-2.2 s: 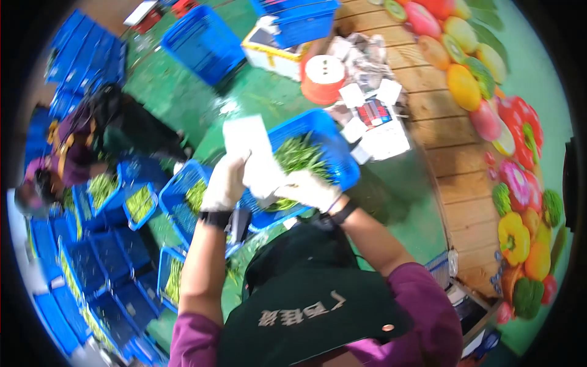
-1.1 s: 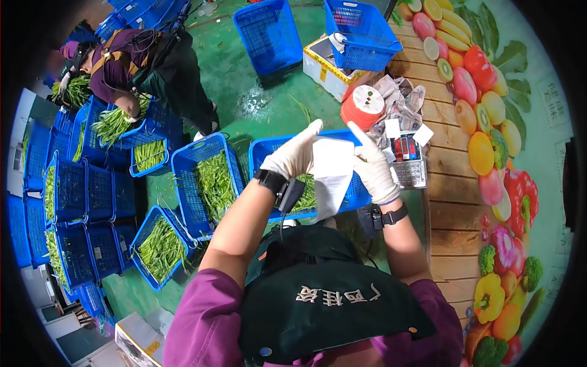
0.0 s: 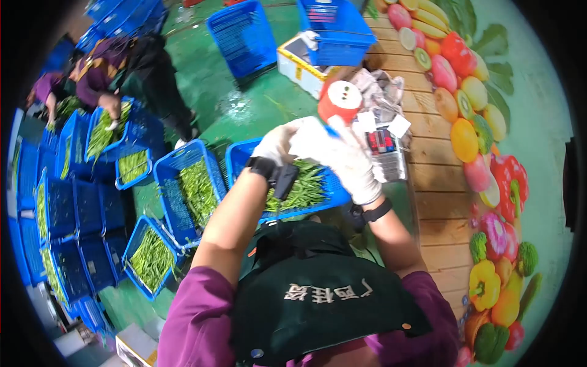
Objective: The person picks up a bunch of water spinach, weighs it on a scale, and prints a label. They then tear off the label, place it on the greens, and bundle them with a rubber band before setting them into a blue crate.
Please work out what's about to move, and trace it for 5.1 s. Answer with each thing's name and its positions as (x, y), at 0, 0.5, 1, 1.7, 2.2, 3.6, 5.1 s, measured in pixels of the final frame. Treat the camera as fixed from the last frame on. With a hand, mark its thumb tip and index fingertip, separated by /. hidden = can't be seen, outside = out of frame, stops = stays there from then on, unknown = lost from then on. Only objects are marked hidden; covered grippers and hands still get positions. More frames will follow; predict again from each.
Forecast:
long white label strip: (308, 139) (286, 154) (271, 157) (312, 152) (327, 162) (371, 136) (361, 153)
small white label: hidden (397, 194) (373, 186) (382, 188) stops
left hand: (302, 124)/(311, 120) (259, 137)/(266, 136) (255, 144)/(261, 143) (305, 137)/(317, 135) (306, 112)/(319, 113) (342, 182)/(352, 172) (374, 84)/(373, 84)
right hand: (329, 157)/(325, 148) (400, 196)/(404, 193) (389, 194)/(381, 183) (341, 175)/(355, 135) (333, 147)/(325, 141) (404, 93)/(398, 88) (381, 119)/(378, 107)

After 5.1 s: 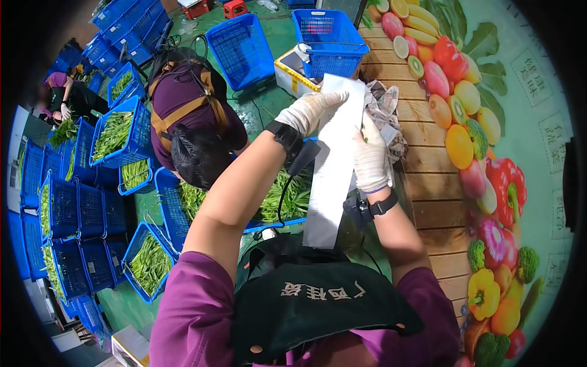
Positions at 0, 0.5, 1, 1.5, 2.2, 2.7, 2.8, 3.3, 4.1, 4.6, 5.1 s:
long white label strip: (334, 161) (340, 166) (340, 163) (329, 171) (263, 184) (239, 191) (248, 186) (302, 183) (314, 189) (308, 186) (287, 193)
left hand: (344, 92)/(346, 93) (341, 103)/(342, 100) (338, 119)/(338, 120) (327, 140)/(329, 140) (230, 159)/(237, 158) (222, 178)/(229, 177) (234, 174)/(240, 171) (236, 119)/(266, 127) (275, 137)/(283, 136) (269, 146)/(279, 141) (244, 164)/(251, 158)
right hand: (352, 126)/(349, 115) (354, 131)/(359, 111) (351, 141)/(351, 129) (345, 156)/(341, 141) (408, 170)/(411, 164) (394, 164)/(423, 145) (396, 158)/(425, 138) (305, 172)/(305, 177) (315, 176)/(311, 180) (311, 176)/(311, 180) (289, 182)/(289, 188)

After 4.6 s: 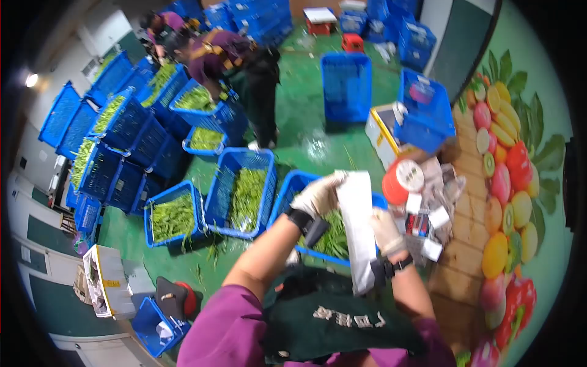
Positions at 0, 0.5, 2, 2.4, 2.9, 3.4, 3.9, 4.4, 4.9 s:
long white label strip: (359, 225) (339, 222) outside outside outside (188, 365) stops
left hand: (346, 176)/(355, 177) (320, 180)/(326, 179) outside outside outside outside stops
right hand: (365, 219)/(363, 222) (344, 215)/(342, 220) (177, 283)/(177, 280) (141, 318)/(143, 318) (167, 334)/(170, 334) (184, 328)/(183, 326) (169, 329)/(170, 329) (166, 329)/(167, 329) (163, 332)/(162, 331)

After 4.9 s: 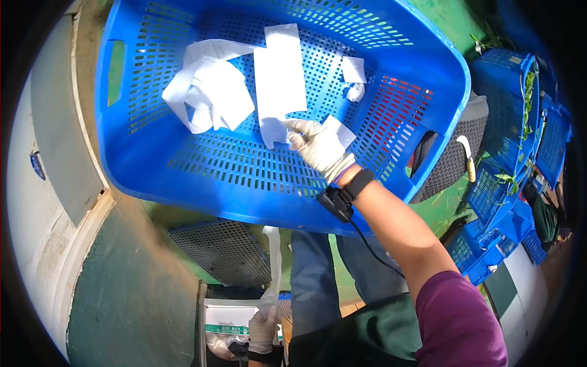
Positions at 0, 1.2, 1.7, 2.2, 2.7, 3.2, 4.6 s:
long white label strip: (274, 268) (274, 275) (265, 266) (277, 265) (271, 267) (263, 270) (285, 322)
curled white label backing strip: (211, 89) (211, 89) (211, 89) (211, 89) (211, 89) (226, 92) (334, 140)
small white paper slip: (338, 133) (338, 133) (331, 132) (324, 130) (320, 134) (316, 139) hidden
left hand: (274, 307)/(278, 314) (272, 306)/(274, 310) (267, 306)/(270, 309) (283, 308)/(285, 310) (278, 308)/(281, 310) (277, 306)/(282, 309) (280, 355)/(271, 348)
right hand: (287, 137)/(279, 120) (302, 140)/(308, 127) (317, 134)/(319, 127) (341, 146)/(338, 138) (248, 136)/(247, 125) (251, 93)/(250, 90) (370, 234)/(345, 206)

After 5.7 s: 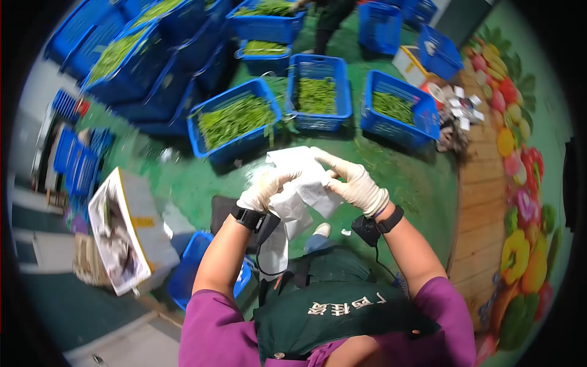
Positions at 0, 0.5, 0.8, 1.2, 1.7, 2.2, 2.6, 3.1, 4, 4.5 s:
long white label strip: (273, 237) (345, 140) (377, 92) (411, 87) (419, 96) (384, 98) hidden hidden (435, 94) (449, 112)
small white label: hidden hidden hidden hidden (456, 74) (442, 121) (444, 124) (441, 134) (450, 122) (450, 122)
curled white label backing strip: (304, 181) (375, 111) (407, 85) (430, 87) (427, 97) (388, 95) (382, 111) (383, 116) (441, 111) (474, 109)
left hand: (290, 179)/(295, 177) (367, 104)/(371, 110) (410, 77)/(412, 84) (432, 84)/(433, 86) (431, 88)/(436, 91) (382, 81)/(382, 88) (385, 98)/(383, 106) (386, 101)/(385, 109) (450, 106)/(450, 113) (460, 110)/(460, 116)
right hand: (329, 184)/(319, 157) (394, 110)/(391, 100) (423, 84)/(423, 78) (445, 87)/(444, 80) (454, 84)/(452, 80) (444, 126)/(442, 126) (446, 126)/(446, 129) (446, 129)/(447, 135) (454, 108)/(447, 107) (481, 109)/(476, 104)

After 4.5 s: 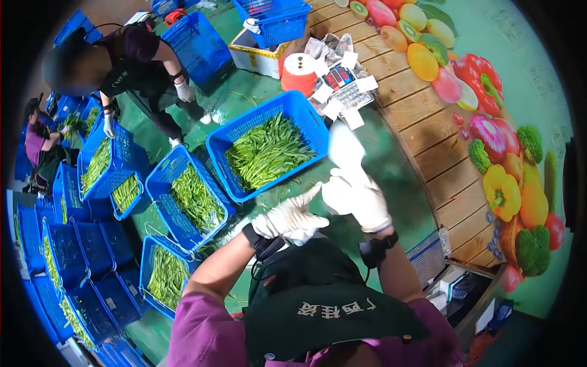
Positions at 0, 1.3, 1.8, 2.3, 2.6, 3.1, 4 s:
long white label strip: (298, 236) (205, 280) (199, 284) (171, 297) (179, 296) (173, 291) (104, 253)
curled white label backing strip: (344, 174) (274, 182) (265, 205) (254, 231) (229, 245) (196, 262) (161, 182)
left hand: (316, 210)/(326, 200) (182, 238)/(194, 230) (162, 253)/(162, 235) (138, 286)/(138, 259) (152, 290)/(150, 268) (167, 298)/(164, 266) (114, 282)/(118, 284)
right hand: (354, 182)/(343, 170) (270, 154)/(260, 140) (308, 271)/(302, 267) (250, 224)/(240, 218) (252, 183)/(241, 189) (178, 251)/(183, 260) (150, 173)/(146, 167)

